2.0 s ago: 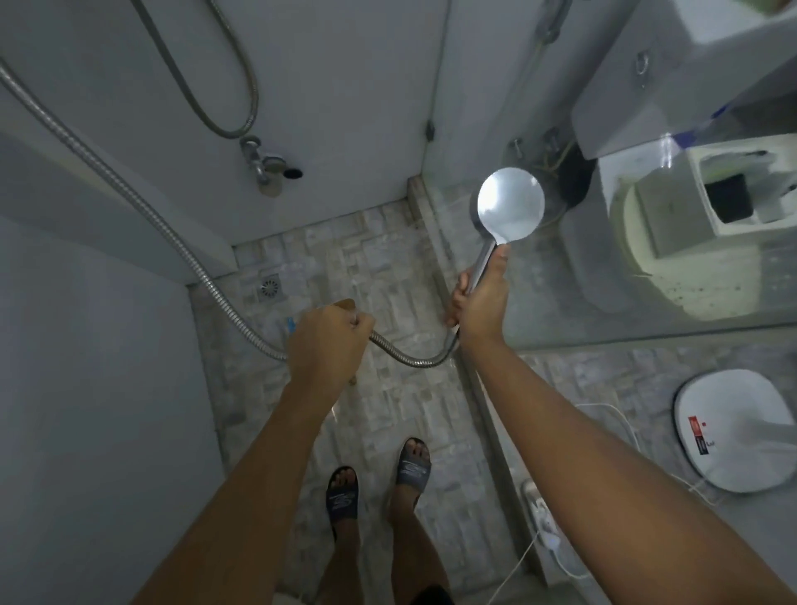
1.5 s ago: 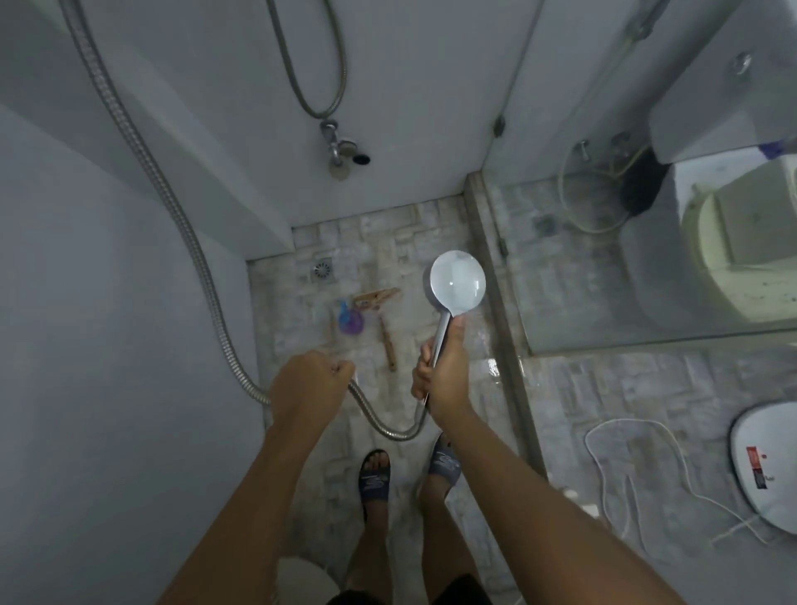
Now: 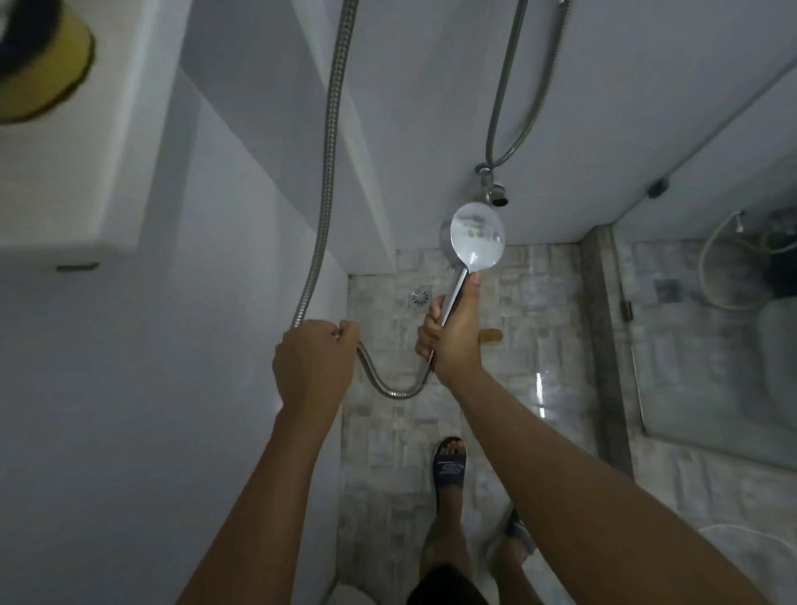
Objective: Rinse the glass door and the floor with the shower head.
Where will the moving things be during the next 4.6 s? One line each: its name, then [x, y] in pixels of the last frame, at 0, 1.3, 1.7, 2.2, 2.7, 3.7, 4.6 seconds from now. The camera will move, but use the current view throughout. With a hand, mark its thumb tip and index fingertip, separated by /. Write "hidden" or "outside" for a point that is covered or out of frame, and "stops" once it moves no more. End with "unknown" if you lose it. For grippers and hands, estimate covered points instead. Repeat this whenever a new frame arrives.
chrome shower head: [474, 247] [563, 202] [764, 150] outside outside outside [659, 293]
flexible metal shower hose: [321, 237] [378, 173] [430, 144] [538, 164] [536, 248] [561, 374] [388, 237]
left hand: [338, 322]/[336, 362] [394, 259]/[385, 288] [470, 230]/[456, 257] [603, 257]/[583, 284] [640, 378]/[614, 406] [679, 501]/[659, 537] [459, 334]/[448, 364]
right hand: [481, 272]/[441, 317] [565, 235]/[513, 267] [739, 194]/[655, 215] outside outside outside [663, 324]/[601, 353]

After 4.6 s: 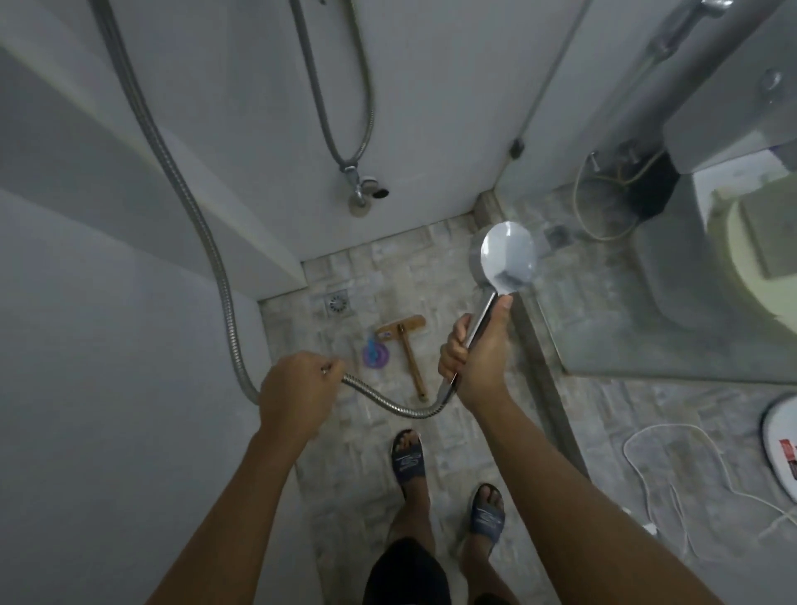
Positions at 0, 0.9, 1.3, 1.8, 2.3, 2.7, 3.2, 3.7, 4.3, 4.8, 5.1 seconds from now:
chrome shower head: [501, 268] [411, 399] [444, 497] [564, 465] [685, 425] [774, 400] outside [664, 175] [517, 257] [615, 378] [538, 452]
flexible metal shower hose: [222, 281] [105, 499] outside [246, 535] [361, 421] [390, 392] [406, 271] [296, 178] [183, 298] [273, 406] [202, 534]
left hand: [335, 356]/[326, 393] [263, 562]/outside outside [409, 583]/outside [495, 494]/[487, 539] [535, 463]/[532, 510] [539, 353]/[532, 396] [405, 296]/[393, 320] [308, 391]/[297, 436] [406, 496]/[407, 559] [381, 602]/outside
right hand: [511, 297]/[466, 338] [430, 421]/[402, 487] [466, 517]/[449, 594] [573, 488]/[543, 544] [681, 452]/[634, 492] [787, 436]/[700, 465] outside/[733, 329] [650, 211]/[587, 257] [519, 283]/[475, 329] [620, 405]/[573, 456] [555, 474]/[532, 549]

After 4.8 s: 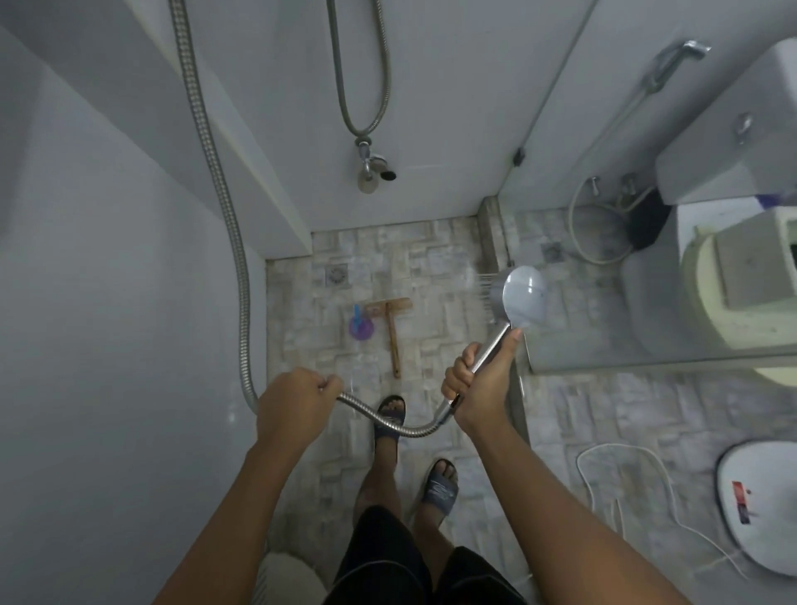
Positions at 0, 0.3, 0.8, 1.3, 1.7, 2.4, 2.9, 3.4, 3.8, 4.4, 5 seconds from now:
chrome shower head: [516, 306] [440, 349] [384, 380] [484, 358] [409, 282] [376, 110] [512, 77] [614, 182] [551, 140] outside outside
flexible metal shower hose: [240, 268] [167, 339] [135, 393] [228, 324] [166, 261] [215, 107] [269, 64] [336, 73] [301, 22] outside outside
left hand: [333, 376]/[319, 412] [293, 448]/[276, 497] [265, 484]/[248, 535] [332, 431]/[321, 473] [256, 372]/[245, 415] [216, 201]/[208, 228] [319, 166]/[307, 189] [415, 195]/[389, 205] [373, 144]/[338, 168] outside/[317, 7] outside/[316, 0]
right hand: [517, 330]/[472, 365] [452, 371]/[419, 424] [398, 401]/[372, 459] [485, 381]/[447, 428] [420, 306]/[383, 358] [381, 137]/[341, 176] [508, 113]/[454, 145] [604, 208]/[536, 231] [543, 169]/[477, 198] outside/[433, 44] outside

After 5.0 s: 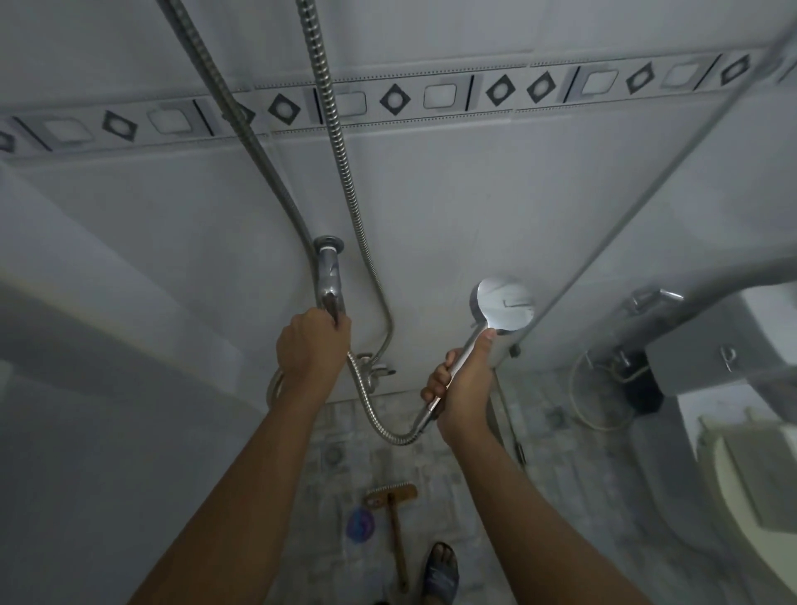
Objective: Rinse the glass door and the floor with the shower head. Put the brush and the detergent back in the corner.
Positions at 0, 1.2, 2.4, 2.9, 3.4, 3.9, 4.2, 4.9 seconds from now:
flexible metal shower hose: [303, 237] [268, 177] hidden hidden outside [315, 90] stops
left hand: [340, 311]/[330, 334] outside/[247, 35] unknown

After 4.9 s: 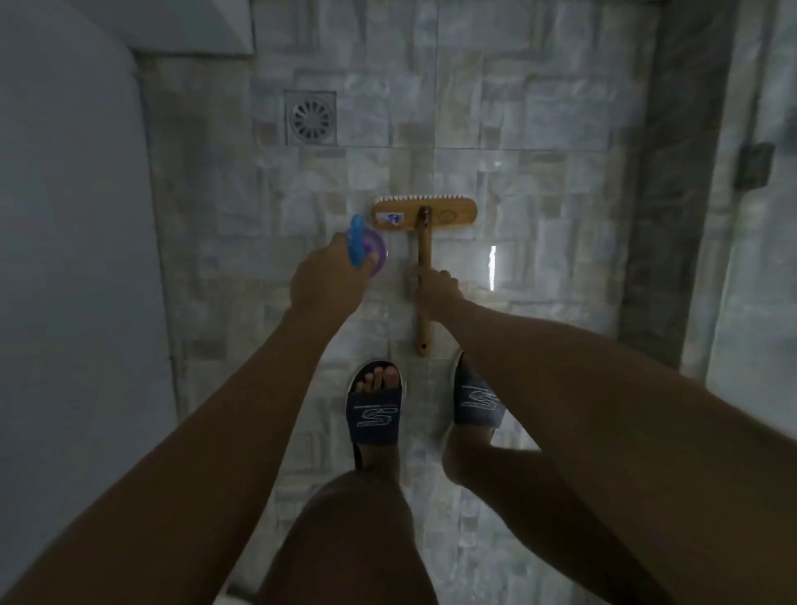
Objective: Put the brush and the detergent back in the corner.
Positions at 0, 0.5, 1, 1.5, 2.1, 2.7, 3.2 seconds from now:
wooden scrub brush: [425, 243] [442, 211] hidden hidden hidden hidden hidden
purple spray bottle with blue trigger: [367, 248] [350, 244] hidden hidden hidden hidden hidden
left hand: [374, 253]/[348, 249] [344, 232]/[325, 253] unknown
right hand: [421, 286]/[416, 278] [429, 233]/[422, 242] unknown

